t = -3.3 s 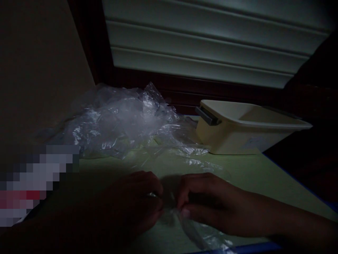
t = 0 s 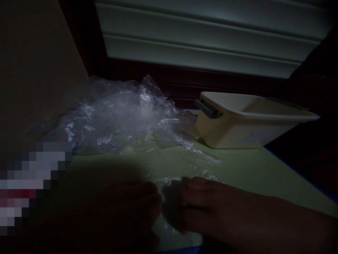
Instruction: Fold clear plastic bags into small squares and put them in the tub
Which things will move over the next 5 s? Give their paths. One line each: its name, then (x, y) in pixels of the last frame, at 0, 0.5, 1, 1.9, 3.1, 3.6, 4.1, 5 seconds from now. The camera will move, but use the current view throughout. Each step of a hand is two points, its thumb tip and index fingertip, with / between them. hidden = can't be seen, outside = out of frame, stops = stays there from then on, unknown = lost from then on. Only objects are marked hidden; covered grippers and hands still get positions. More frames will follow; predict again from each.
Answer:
clear plastic bag: (174, 190) (172, 190) (171, 179) (169, 177) (164, 174) (166, 174) (165, 175) (172, 182)
left hand: (164, 231)/(160, 217) (163, 235)/(151, 235) (162, 230)/(152, 226) (163, 227)/(153, 227) (164, 225)/(155, 220) (157, 224)/(158, 212) (167, 216)/(156, 218) (164, 208)/(161, 208)
right hand: (189, 242)/(179, 238) (186, 225)/(186, 235) (181, 194)/(184, 201) (174, 185)/(176, 186) (176, 208)/(161, 199) (185, 200)/(166, 202) (185, 200)/(164, 199) (184, 168)/(180, 174)

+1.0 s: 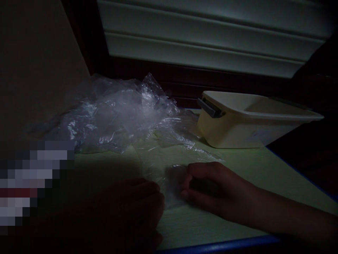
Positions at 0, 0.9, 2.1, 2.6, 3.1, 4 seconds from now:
clear plastic bag: (173, 178) (172, 176) (166, 173) (168, 173) (168, 173) (175, 181)
left hand: (165, 229)/(155, 224) (167, 225)/(156, 225) (167, 223)/(158, 219) (160, 222)/(160, 210) (171, 214)/(159, 217) (168, 206)/(164, 207)
right hand: (184, 193)/(187, 200) (177, 184)/(179, 185) (179, 206)/(164, 198) (188, 198)/(168, 201) (188, 199)/(166, 198) (187, 168)/(182, 173)

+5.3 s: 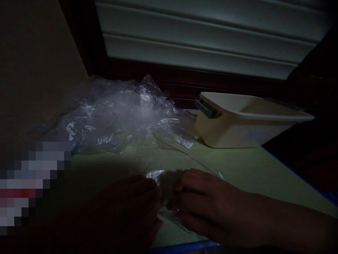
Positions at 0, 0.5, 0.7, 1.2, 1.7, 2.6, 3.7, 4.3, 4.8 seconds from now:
left hand: (171, 216)/(158, 218) (169, 209)/(158, 214) (166, 215)/(156, 215) (165, 221)/(156, 220) (168, 219)/(163, 215) (168, 217)/(159, 218) unknown
right hand: (180, 217)/(165, 214) (177, 210)/(171, 210) (178, 211)/(176, 215) (175, 235)/(180, 224) (175, 185)/(177, 184) (181, 176)/(181, 183) (177, 203)/(174, 206) (189, 198)/(184, 209) (187, 183)/(170, 183)

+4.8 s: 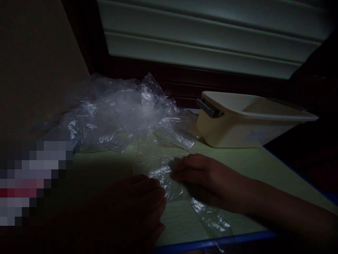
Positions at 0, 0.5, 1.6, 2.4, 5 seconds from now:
left hand: (173, 216)/(161, 216) (171, 211)/(159, 215) (171, 238)/(171, 215) unknown
right hand: (189, 182)/(171, 182) (190, 168)/(181, 169) (200, 210)/(179, 212) (189, 200)/(181, 210) (178, 207)/(173, 208)

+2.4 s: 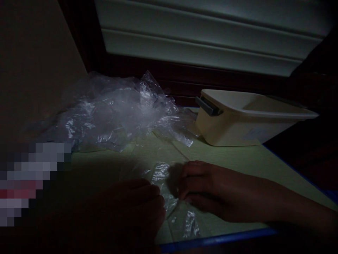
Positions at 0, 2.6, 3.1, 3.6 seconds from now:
clear plastic bag: (166, 181) (162, 174) stops
right hand: (188, 199)/(180, 209) (177, 206)/(172, 207) (179, 205)/(170, 206) (193, 165)/(187, 173)

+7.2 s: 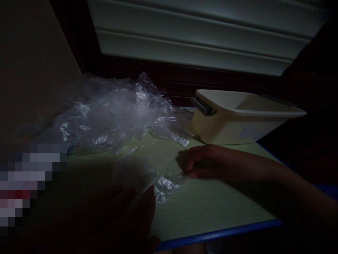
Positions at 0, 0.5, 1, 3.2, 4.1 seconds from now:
clear plastic bag: (151, 173) (153, 167) (153, 164) (172, 199) (171, 202)
right hand: (189, 178)/(190, 180) (184, 174)/(193, 181) (182, 172)/(184, 172) (215, 204)/(195, 198) (194, 165)/(189, 167)

